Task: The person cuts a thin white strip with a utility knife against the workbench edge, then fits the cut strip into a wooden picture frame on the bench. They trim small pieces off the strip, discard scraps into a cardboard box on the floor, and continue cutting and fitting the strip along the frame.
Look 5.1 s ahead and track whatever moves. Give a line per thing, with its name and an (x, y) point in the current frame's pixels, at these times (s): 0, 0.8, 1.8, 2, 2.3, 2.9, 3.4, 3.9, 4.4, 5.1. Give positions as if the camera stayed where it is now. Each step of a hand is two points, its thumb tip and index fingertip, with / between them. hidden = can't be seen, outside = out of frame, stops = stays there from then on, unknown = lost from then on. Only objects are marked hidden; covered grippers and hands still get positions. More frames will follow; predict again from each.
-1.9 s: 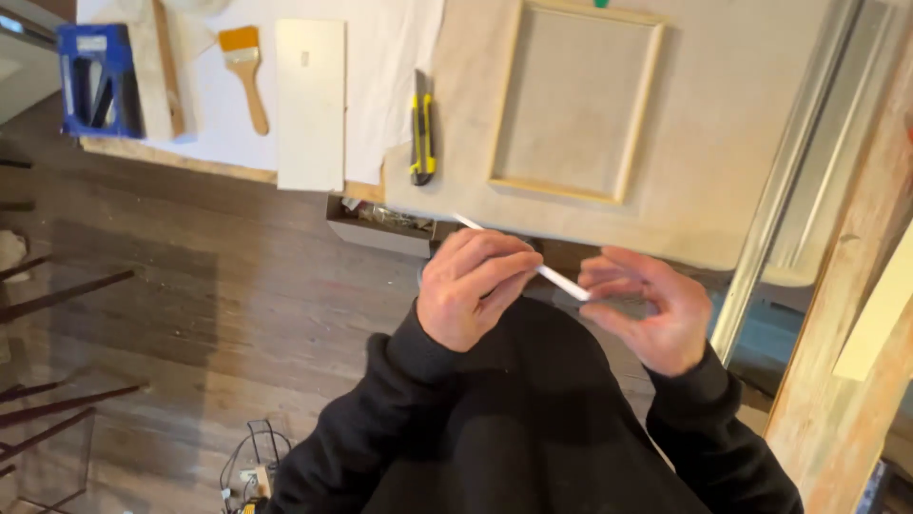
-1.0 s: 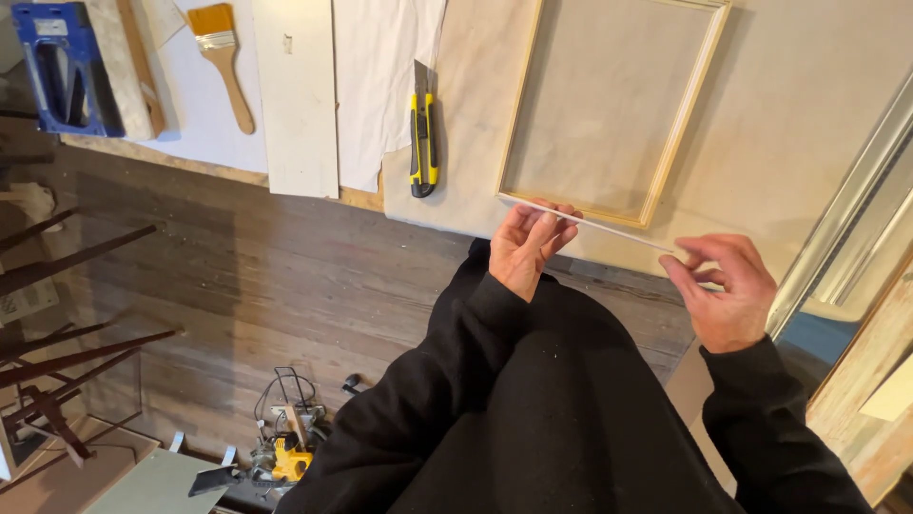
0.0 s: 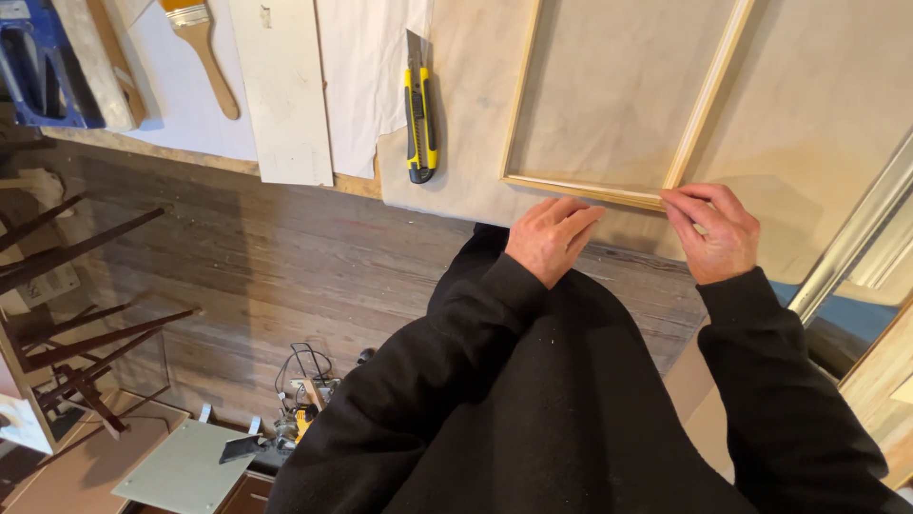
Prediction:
thin white strip: (588, 187) (594, 189) (589, 189) (586, 189) (582, 189) (580, 191) (577, 194) (573, 200) (572, 201) (595, 199)
left hand: (591, 223)/(598, 208) (619, 185)/(618, 202) (614, 183)/(617, 199) (612, 183)/(615, 198) (610, 182)/(609, 199) (600, 174)/(604, 185) (515, 179)/(518, 175) (530, 201)/(542, 196) (543, 200)/(547, 201) (563, 179)/(562, 191)
right hand: (667, 203)/(666, 192) (662, 211)/(674, 183) (657, 209)/(653, 197) (656, 205)/(652, 199) (650, 206)/(651, 197) (649, 204)/(652, 201) (655, 207)/(658, 199) (626, 208)/(628, 200) (616, 205)/(621, 201) (616, 202)/(621, 194)

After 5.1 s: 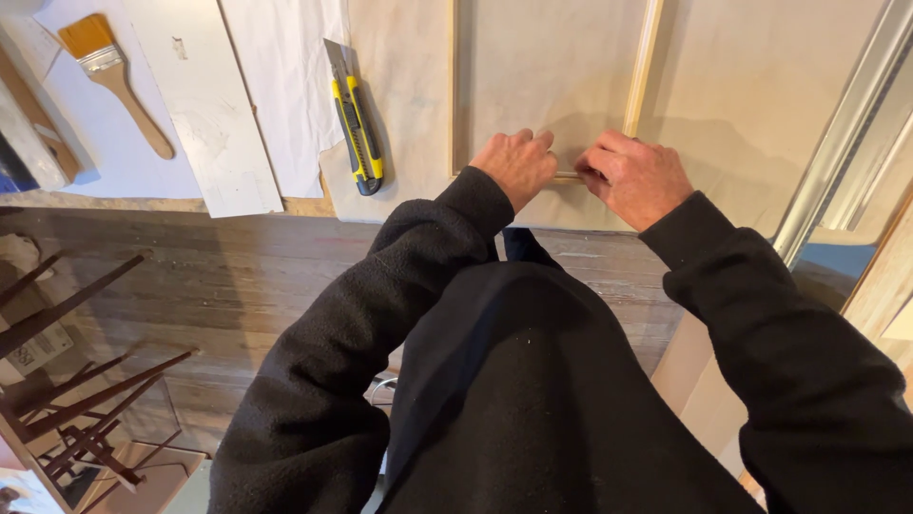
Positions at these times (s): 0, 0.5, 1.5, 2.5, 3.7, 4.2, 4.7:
thin white strip: (562, 176) (561, 173) (534, 180) (532, 240) (538, 197) (549, 207) (549, 207)
yellow and black utility knife: (354, 121) (354, 121) (354, 121) (354, 121) (354, 121) (369, 127) (321, 266)
left hand: (527, 160)/(528, 173) (526, 157)/(530, 163) (539, 188)/(545, 188) (529, 243)/(524, 235) (408, 209)/(401, 198) (285, 278)/(269, 262) (289, 251)/(287, 232)
right hand: (584, 175)/(588, 167) (585, 169)/(597, 167) (580, 188)/(593, 183) (608, 243)/(603, 236) (592, 210)/(593, 201) (374, 143)/(379, 84) (321, 266)/(331, 231)

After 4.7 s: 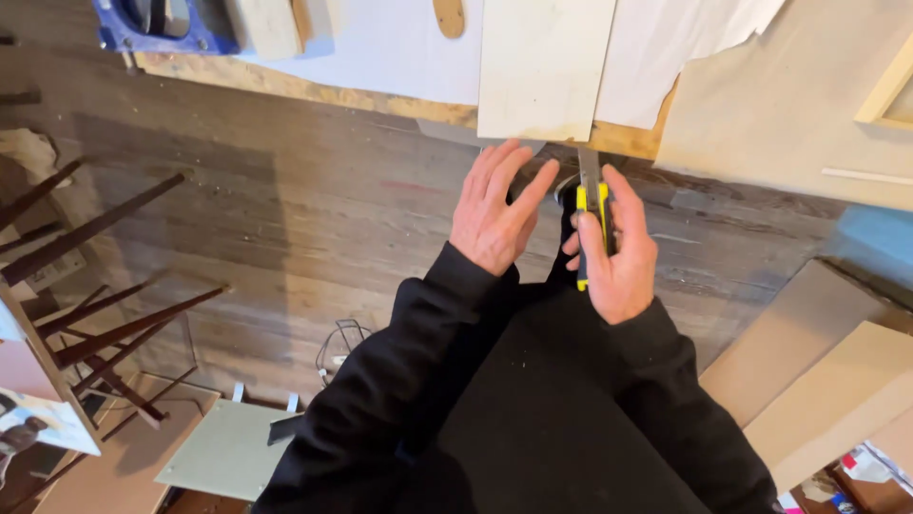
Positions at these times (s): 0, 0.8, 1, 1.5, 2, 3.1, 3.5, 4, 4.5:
yellow and black utility knife: (592, 218) (570, 213) (573, 214) (572, 211) (568, 210) (857, 283) outside outside (911, 243)
left hand: (537, 192)/(554, 164) (540, 186)/(564, 153) (543, 188)/(563, 151) (540, 193)/(555, 148) (549, 206)/(547, 150) (712, 253)/(762, 210) (767, 242)/(832, 189) (772, 232)/(836, 180) (775, 229)/(844, 178)
right hand: (588, 218)/(608, 172) (566, 206)/(579, 157) (567, 205)/(578, 157) (565, 206)/(576, 157) (559, 207)/(566, 158) (808, 266)/(852, 223) (849, 238)/(891, 192) (841, 230)/(884, 186) (837, 229)/(877, 185)

